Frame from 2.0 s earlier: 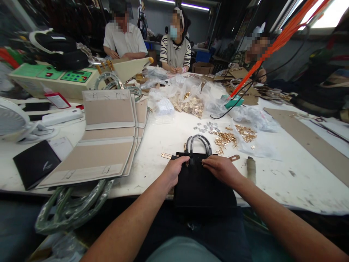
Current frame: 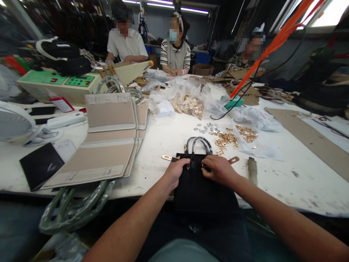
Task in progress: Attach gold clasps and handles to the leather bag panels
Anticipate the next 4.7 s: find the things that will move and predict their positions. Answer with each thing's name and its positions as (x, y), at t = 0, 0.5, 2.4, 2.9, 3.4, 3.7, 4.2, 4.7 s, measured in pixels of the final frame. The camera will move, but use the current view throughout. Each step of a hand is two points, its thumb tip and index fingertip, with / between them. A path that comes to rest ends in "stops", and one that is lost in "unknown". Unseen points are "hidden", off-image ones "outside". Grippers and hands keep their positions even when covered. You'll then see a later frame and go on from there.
black bag panel with handles and beige lining: (204, 186) (205, 185) hidden (108, 157) (80, 139) (62, 160) (73, 159) (73, 159)
black bag panel with handles and beige lining: hidden hidden (180, 188) (180, 188) (180, 188) (180, 188) (207, 183) (209, 179)

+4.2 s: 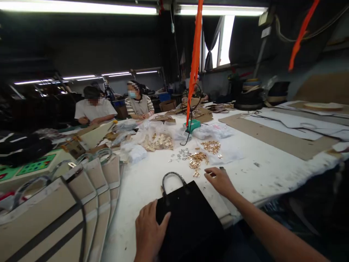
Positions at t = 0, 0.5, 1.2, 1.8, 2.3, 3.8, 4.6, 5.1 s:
black bag panel with handles and beige lining: (188, 222) (186, 218) (185, 221) (184, 224) (185, 225) (186, 225) (187, 231) (184, 229)
gold turn-lock clasp: hidden (218, 154) (184, 203) (184, 195) hidden hidden (181, 203) (181, 203)
right hand: (207, 174)/(206, 172) (219, 155)/(219, 154) (184, 206)/(184, 200) (186, 194)/(184, 192) (184, 199)/(180, 198) (184, 202)/(182, 200) (197, 178)/(196, 176) (198, 170)/(198, 174)

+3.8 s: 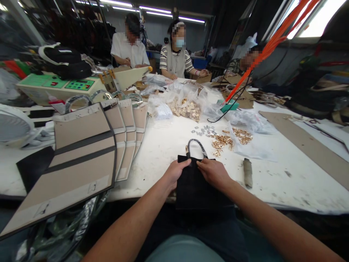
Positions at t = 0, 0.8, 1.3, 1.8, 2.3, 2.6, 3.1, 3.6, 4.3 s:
black bag panel with handles and beige lining: (201, 185) (203, 189) (201, 186) (195, 191) (193, 192) (192, 190) (194, 190) stops
left hand: (192, 162)/(192, 163) (188, 164)/(183, 165) (183, 160)/(179, 158) (177, 161)/(180, 165) (176, 162)/(180, 166) (177, 162)/(180, 168) (177, 160)/(179, 165) (179, 162)/(174, 151) (206, 161)/(207, 163)
right hand: (200, 168)/(196, 165) (216, 154)/(215, 152) (226, 147)/(222, 151) (184, 169)/(181, 165) (181, 170)/(178, 168) (180, 169)/(180, 166) (180, 168)/(178, 165) (214, 154)/(213, 151) (205, 172)/(198, 169)

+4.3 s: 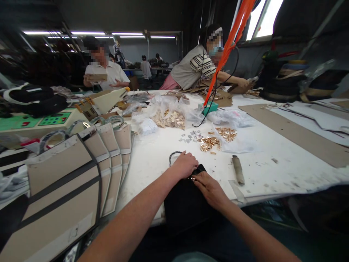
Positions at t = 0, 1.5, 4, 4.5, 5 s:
black bag panel with handles and beige lining: (190, 202) (194, 202) hidden outside (158, 232)
left hand: (196, 169)/(197, 171) (197, 176)/(194, 169) unknown
right hand: (195, 182)/(189, 180) (205, 173)/(203, 171) unknown

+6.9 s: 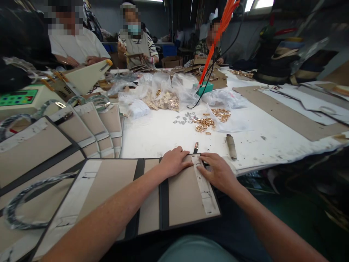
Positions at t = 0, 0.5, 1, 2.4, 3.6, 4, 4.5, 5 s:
black bag panel with handles and beige lining: (148, 196) (149, 200) (149, 199) (148, 194) (150, 176) (153, 169) stops
clear plastic bag of gold clasps: (226, 119) (226, 119) (226, 119) (226, 119) (223, 116) (220, 113) (226, 111) (223, 112)
left hand: (193, 164)/(189, 154) (195, 168)/(190, 158) (193, 170)/(194, 164) (190, 175)/(193, 164) (186, 171)/(192, 160) stops
right hand: (201, 166)/(199, 159) (201, 172)/(201, 162) (201, 172)/(199, 163) (199, 172)/(194, 163) (223, 123)/(222, 124) (229, 119)/(226, 120) (241, 113)/(239, 114) (224, 124)/(223, 125)

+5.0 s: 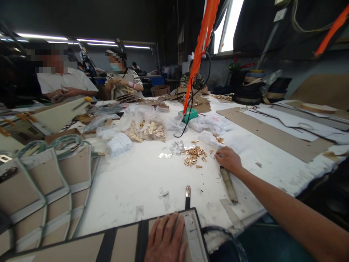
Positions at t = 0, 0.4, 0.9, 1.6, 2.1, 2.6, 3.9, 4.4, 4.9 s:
black bag panel with handles and beige lining: (125, 245) (125, 246) (126, 244) (126, 244) (126, 242) (127, 241) (124, 251) (123, 244) outside
clear plastic bag of gold clasps: (213, 141) (219, 143) (220, 145) (220, 145) (218, 143) (218, 141) (221, 146) stops
gray wrapped cylindrical tool: (228, 185) (228, 185) (228, 185) (228, 185) (228, 185) (228, 185) (251, 168) (256, 178) (256, 178)
left hand: (177, 236)/(182, 220) (178, 237)/(182, 220) (181, 237)/(182, 220) (185, 238)/(183, 220) (184, 238)/(183, 220) (180, 236)/(183, 219) (177, 238)/(184, 220) (176, 235)/(182, 219) (185, 243)/(182, 223)
right hand: (216, 155)/(216, 155) (202, 151)/(204, 145) (188, 161)/(188, 156) (184, 162)/(188, 151) (213, 152)/(208, 151) (214, 152)/(216, 153) (250, 169)/(250, 163) (216, 164)/(218, 156) (224, 180)/(222, 170)

